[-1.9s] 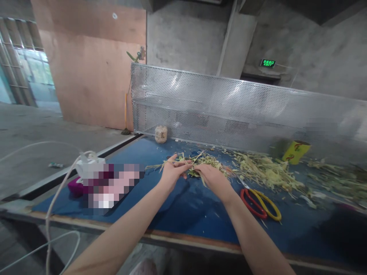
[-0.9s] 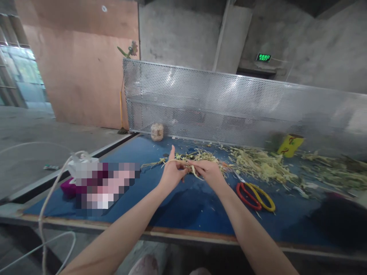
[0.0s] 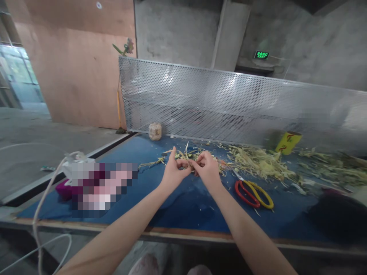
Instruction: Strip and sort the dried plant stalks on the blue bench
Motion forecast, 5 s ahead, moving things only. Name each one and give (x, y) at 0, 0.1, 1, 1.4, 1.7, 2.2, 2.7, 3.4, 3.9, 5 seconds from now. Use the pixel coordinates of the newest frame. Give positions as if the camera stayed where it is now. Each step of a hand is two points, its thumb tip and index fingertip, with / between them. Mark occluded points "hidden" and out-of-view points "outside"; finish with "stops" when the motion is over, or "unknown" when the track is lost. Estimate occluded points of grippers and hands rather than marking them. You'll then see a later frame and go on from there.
left hand: (193, 168)/(173, 146) (193, 166)/(173, 146) (193, 171)/(180, 149) (191, 161)/(182, 149) (190, 162)/(182, 149) (191, 164)/(182, 151) (189, 164)/(181, 153) (190, 161)/(183, 152) (190, 161)/(183, 151) (188, 161)/(172, 144)
right hand: (191, 160)/(199, 162) (191, 160)/(198, 161) (190, 166)/(191, 166) (192, 165)/(194, 167) (191, 165)/(191, 163) (194, 162)/(190, 161) (194, 163)/(192, 169) (201, 165)/(203, 174) (200, 167)/(202, 176) (190, 167)/(190, 156)

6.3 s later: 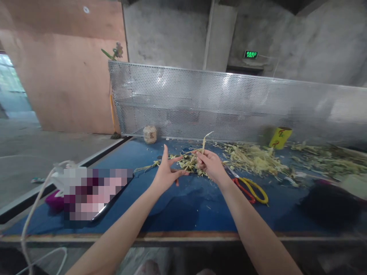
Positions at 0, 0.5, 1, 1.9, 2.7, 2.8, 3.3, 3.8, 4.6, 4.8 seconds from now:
dried plant stalk: (198, 154) (197, 157) (188, 161) (185, 163) (187, 164) stops
left hand: (187, 170)/(162, 145) (189, 173)/(169, 147) (180, 157)/(163, 143) (184, 162)/(165, 148) (190, 169)/(166, 148) (189, 169)/(167, 147) (189, 169)/(170, 144) (185, 165)/(165, 144) (188, 169)/(171, 144) (182, 162)/(165, 144)
right hand: (197, 152)/(195, 154) (194, 156)/(194, 160) (188, 162)/(192, 169) (186, 160)/(191, 174) (187, 158)/(181, 161) (188, 158)/(184, 164) (193, 154)/(185, 157) (186, 162)/(180, 162) (185, 165)/(180, 164) (186, 164)/(183, 165)

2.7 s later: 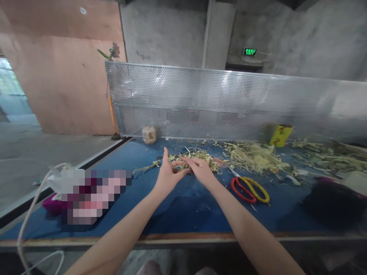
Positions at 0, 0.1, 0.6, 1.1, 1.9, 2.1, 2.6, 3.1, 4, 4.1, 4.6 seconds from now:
left hand: (189, 169)/(164, 148) (188, 169)/(165, 147) (188, 169)/(168, 144) (184, 165)/(163, 144) (187, 169)/(169, 144) (181, 162)/(163, 145) (175, 159)/(160, 143) (186, 172)/(161, 153) (188, 168)/(164, 146) stops
right hand: (186, 158)/(179, 161) (187, 158)/(183, 164) (191, 154)/(184, 157) (184, 162)/(178, 163) (184, 165)/(179, 164) (185, 164)/(182, 165) (184, 166)/(183, 172) (185, 162)/(187, 165) (185, 159)/(183, 167) (185, 159)/(182, 163) (187, 162)/(187, 164)

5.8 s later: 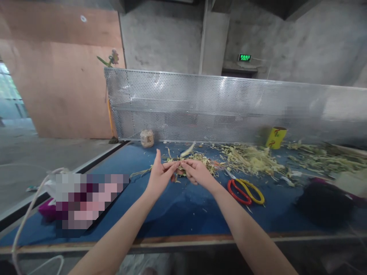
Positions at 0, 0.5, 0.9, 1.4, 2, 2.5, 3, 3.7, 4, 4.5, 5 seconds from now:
left hand: (180, 164)/(157, 150) (178, 163)/(156, 149) (185, 169)/(164, 151) (185, 173)/(172, 151) (182, 171)/(163, 150) (179, 173)/(155, 152) (181, 177)/(163, 156) (175, 162)/(160, 151) (179, 165)/(165, 157) (184, 170)/(168, 155) (178, 166)/(166, 154)
right hand: (183, 162)/(180, 166) (179, 166)/(181, 171) (183, 163)/(175, 162) (186, 160)/(179, 161) (179, 168)/(176, 166) (178, 173)/(177, 172) (179, 168)/(181, 170) (179, 167)/(181, 172) (182, 163)/(179, 168) (183, 163)/(180, 163) (182, 172)/(178, 167)

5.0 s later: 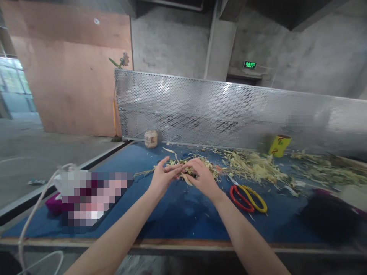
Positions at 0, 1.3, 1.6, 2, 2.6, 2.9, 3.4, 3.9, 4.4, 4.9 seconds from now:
dried plant stalk: (182, 168) (183, 169) (181, 169) (178, 172) (177, 171) (179, 171) (184, 175) (182, 173) (182, 179) (183, 179)
left hand: (183, 169)/(170, 156) (184, 176)/(169, 157) (182, 174)/(168, 156) (180, 173)/(168, 163) (178, 174)/(162, 157) (178, 177)/(151, 157) (184, 180)/(163, 157) (179, 176)/(156, 158) (181, 182)/(167, 156) (183, 183)/(172, 159)
right hand: (186, 175)/(183, 170) (182, 171)/(188, 179) (183, 170)/(186, 175) (180, 173)/(180, 187) (180, 177)/(182, 186) (181, 179)/(179, 180) (184, 175)/(185, 175) (187, 172)/(186, 173) (187, 173)/(181, 182) (189, 177)/(189, 187)

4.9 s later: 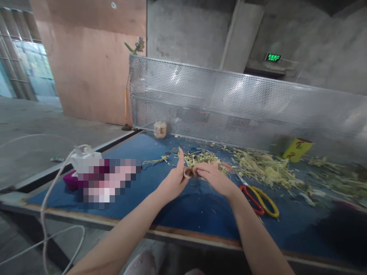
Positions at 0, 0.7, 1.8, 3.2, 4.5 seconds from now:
dried plant stalk: (192, 172) (194, 175) (193, 169) (194, 171) (185, 166)
left hand: (191, 175)/(181, 150) (193, 174)/(182, 150) (192, 170)/(179, 150) (191, 168)/(180, 151) (189, 167)/(183, 152)
right hand: (198, 170)/(196, 180) (193, 168)/(190, 169) (199, 171)/(201, 175) (197, 173)/(197, 176) (188, 169)/(186, 155)

